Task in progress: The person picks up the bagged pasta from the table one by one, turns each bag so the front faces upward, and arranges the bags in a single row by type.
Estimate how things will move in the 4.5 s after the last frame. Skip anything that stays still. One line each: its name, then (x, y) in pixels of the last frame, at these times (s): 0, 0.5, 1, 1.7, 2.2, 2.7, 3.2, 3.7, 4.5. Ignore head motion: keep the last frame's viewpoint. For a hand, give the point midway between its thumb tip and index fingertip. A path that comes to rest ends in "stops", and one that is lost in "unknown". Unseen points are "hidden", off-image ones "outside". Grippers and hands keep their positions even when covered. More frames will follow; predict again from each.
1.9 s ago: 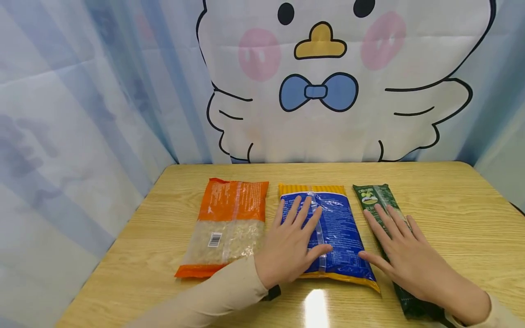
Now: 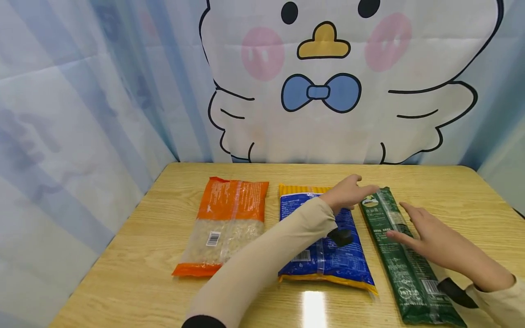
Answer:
green spaghetti packet: (398, 244) (398, 244) (398, 244) (400, 244) (401, 242) (399, 239) (404, 236) (404, 231) (403, 227)
left hand: (370, 182) (377, 183) (380, 192) (374, 203) (374, 199) (374, 194) (377, 187) (381, 182) (385, 178)
right hand: (393, 216) (402, 221) (399, 227) (402, 225) (402, 221) (404, 216) (408, 212) (403, 205) (397, 203)

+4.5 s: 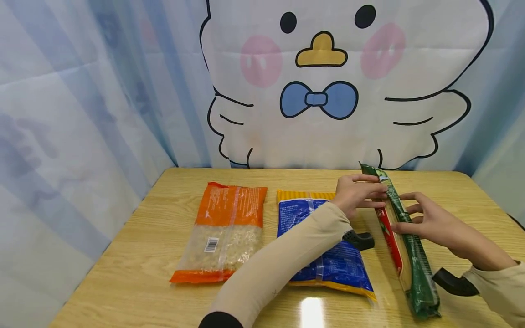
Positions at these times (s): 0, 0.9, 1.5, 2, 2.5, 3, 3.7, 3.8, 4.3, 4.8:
green spaghetti packet: (401, 231) (400, 224) (394, 220) (394, 219) (398, 221) (407, 218) (406, 215) (407, 216) (407, 218) (408, 220)
left hand: (383, 183) (386, 199) (384, 198) (381, 195) (384, 196) (387, 189) (388, 183) (388, 183) (387, 182) (386, 187)
right hand: (395, 208) (402, 199) (395, 196) (395, 206) (393, 209) (405, 202) (408, 204) (409, 204) (415, 208) (416, 210)

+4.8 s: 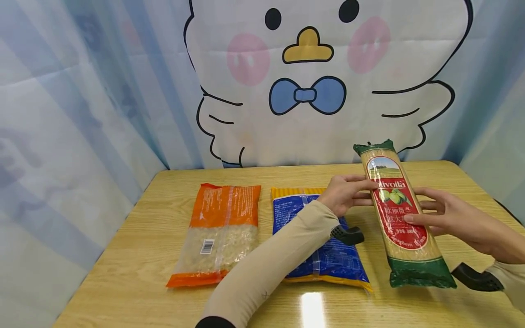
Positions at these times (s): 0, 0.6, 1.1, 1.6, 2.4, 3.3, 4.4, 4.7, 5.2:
green spaghetti packet: (398, 211) (404, 222) (409, 229) (410, 232) (410, 237) stops
left hand: (376, 180) (381, 194) (384, 204) (387, 206) (345, 185) (282, 184) (278, 199) stops
right hand: (405, 201) (410, 210) (413, 218) unknown

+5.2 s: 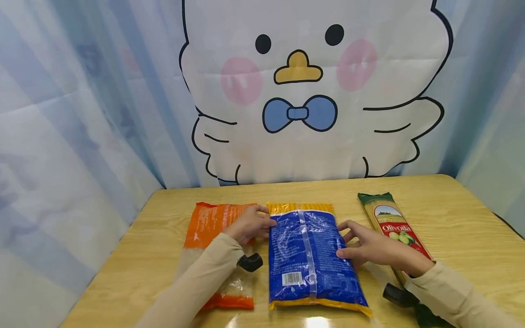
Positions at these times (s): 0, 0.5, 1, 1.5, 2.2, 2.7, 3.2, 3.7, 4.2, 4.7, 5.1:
blue and yellow orecchiette bag: (311, 254) (309, 253) (308, 251) (309, 246) (302, 234) (305, 227) (306, 226) (306, 234) (308, 228) (311, 221) (316, 221)
left hand: (275, 217) (274, 216) (273, 210) (273, 200) (276, 179) (284, 173) (296, 169) (295, 175) (274, 190) (279, 201) (276, 200)
right hand: (336, 240) (333, 240) (333, 235) (335, 232) (316, 214) (298, 202) (307, 198) (310, 199) (318, 191) (324, 186) (330, 184)

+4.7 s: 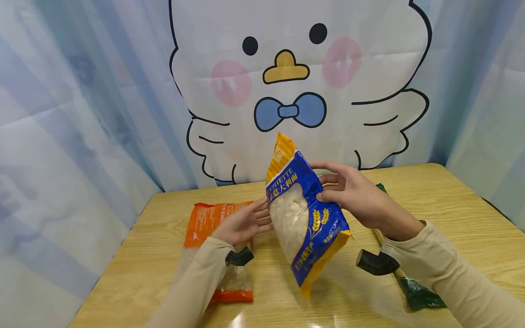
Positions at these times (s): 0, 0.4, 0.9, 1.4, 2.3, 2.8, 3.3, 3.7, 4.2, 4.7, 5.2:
blue and yellow orecchiette bag: (302, 213) (306, 213) (294, 210) (284, 206) (279, 201) (279, 205) (281, 210) (285, 213) (290, 216) (300, 220) (305, 223)
left hand: (273, 197) (270, 197) (257, 187) (256, 179) (252, 172) (245, 176) (248, 181) (251, 183) (258, 188) (268, 192) (272, 193)
right hand: (312, 180) (319, 178) (320, 188) (317, 199) (307, 222) (310, 220) (314, 219) (318, 222) (322, 228) (332, 232) (337, 231)

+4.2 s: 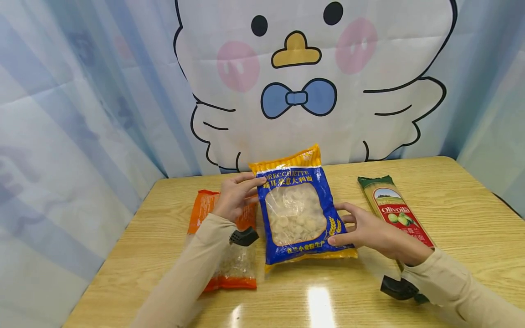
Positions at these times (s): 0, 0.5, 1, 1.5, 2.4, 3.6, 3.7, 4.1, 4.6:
blue and yellow orecchiette bag: (298, 208) (308, 211) (312, 215) stops
left hand: (264, 178) (274, 182) (278, 183) (251, 178) (204, 191) (191, 206) (194, 208) (198, 216) (199, 213)
right hand: (329, 220) (339, 225) (344, 224) (333, 204) (288, 212) (247, 244) (247, 245) (248, 251) (251, 251)

